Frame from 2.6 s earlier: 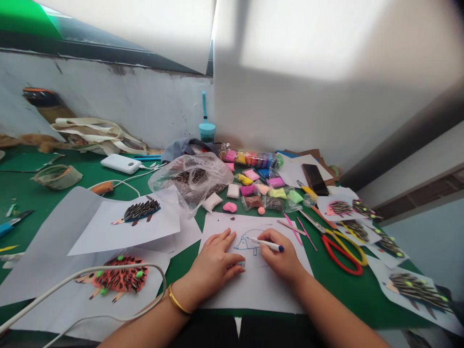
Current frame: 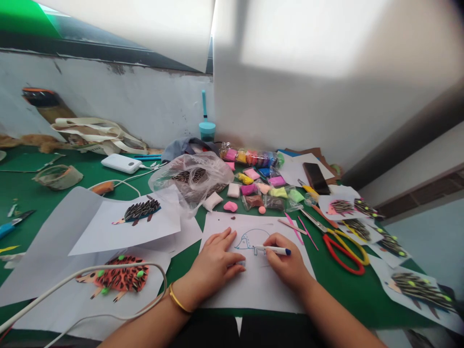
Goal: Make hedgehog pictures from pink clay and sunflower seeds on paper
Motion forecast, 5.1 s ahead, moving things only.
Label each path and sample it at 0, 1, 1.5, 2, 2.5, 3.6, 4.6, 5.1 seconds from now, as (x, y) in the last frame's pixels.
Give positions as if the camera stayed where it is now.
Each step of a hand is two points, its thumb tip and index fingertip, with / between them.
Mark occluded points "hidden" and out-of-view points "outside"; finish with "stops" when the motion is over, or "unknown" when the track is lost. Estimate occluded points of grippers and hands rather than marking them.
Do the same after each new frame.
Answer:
right hand: (269, 249)/(267, 251) (266, 248)/(264, 250) (266, 247)/(262, 247) (265, 245)/(262, 244) (265, 244)/(262, 241) (266, 241)/(262, 237) (267, 243)/(262, 239) (268, 244)/(264, 242)

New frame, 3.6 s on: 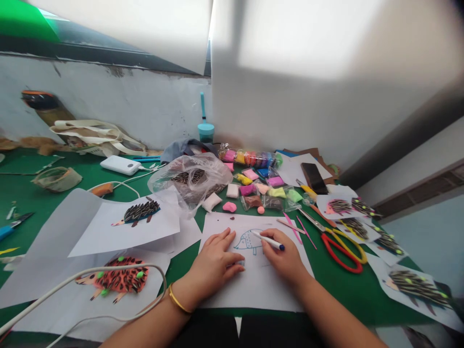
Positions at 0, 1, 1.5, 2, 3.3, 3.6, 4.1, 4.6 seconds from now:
right hand: (264, 241)/(261, 237) (265, 242)/(261, 239) (267, 243)/(263, 242) (268, 245)/(264, 245) (269, 247)/(266, 249) (270, 240)/(269, 244) (268, 239)/(263, 237) (267, 239)/(264, 236)

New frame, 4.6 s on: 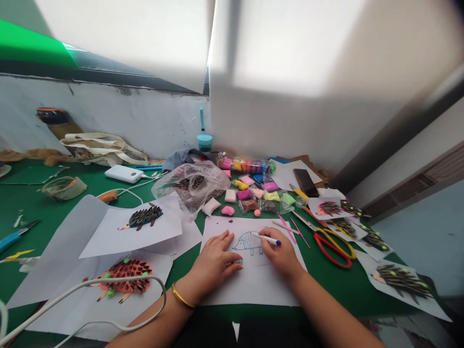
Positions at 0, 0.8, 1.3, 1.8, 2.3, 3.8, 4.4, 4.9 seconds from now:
right hand: (264, 238)/(260, 236) (263, 239)/(259, 237) (263, 239)/(259, 237) (264, 241)/(259, 238) (265, 241)/(261, 240) (266, 243)/(262, 242) (267, 243)/(264, 245) (266, 244)/(264, 246)

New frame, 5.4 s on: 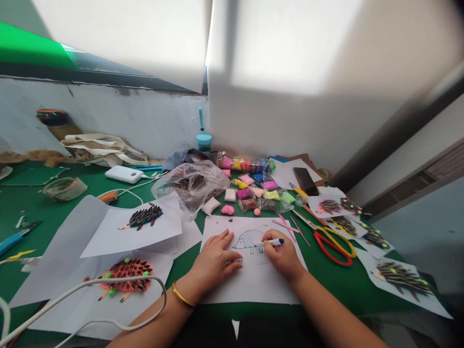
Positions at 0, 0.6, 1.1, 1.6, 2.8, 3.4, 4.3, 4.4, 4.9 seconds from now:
white marker pen with blue end: (269, 243) (273, 236) (268, 237) (270, 238) (272, 241) (273, 243) (273, 244) (275, 241) (279, 234)
right hand: (267, 243)/(265, 245) (270, 236)/(266, 233) (266, 237)/(261, 233) (268, 238)/(264, 235) (271, 240)/(265, 239) (271, 241)/(266, 241) (272, 241)/(267, 244) (273, 239)/(268, 241) (275, 234)/(271, 229)

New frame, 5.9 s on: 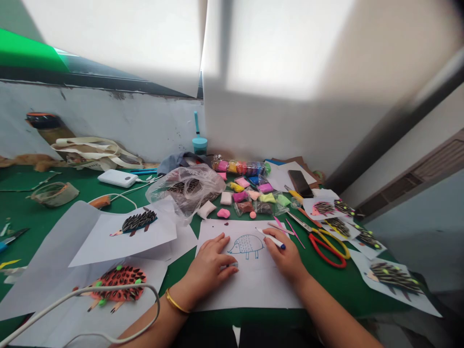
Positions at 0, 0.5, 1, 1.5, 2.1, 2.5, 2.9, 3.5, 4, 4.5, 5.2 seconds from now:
white marker pen with blue end: (271, 238) (270, 239) (268, 241) (267, 242) (267, 243) (269, 244) (268, 245) (270, 247) (270, 247) (271, 249) (273, 249)
right hand: (268, 240)/(264, 233) (267, 241)/(263, 233) (265, 242)/(261, 237) (264, 243)/(260, 238) (265, 243)/(261, 240) (266, 243)/(262, 241) (265, 243)/(261, 243) (267, 244)/(263, 245) (267, 245)/(263, 247) (268, 246)/(264, 249) (271, 246)/(266, 250)

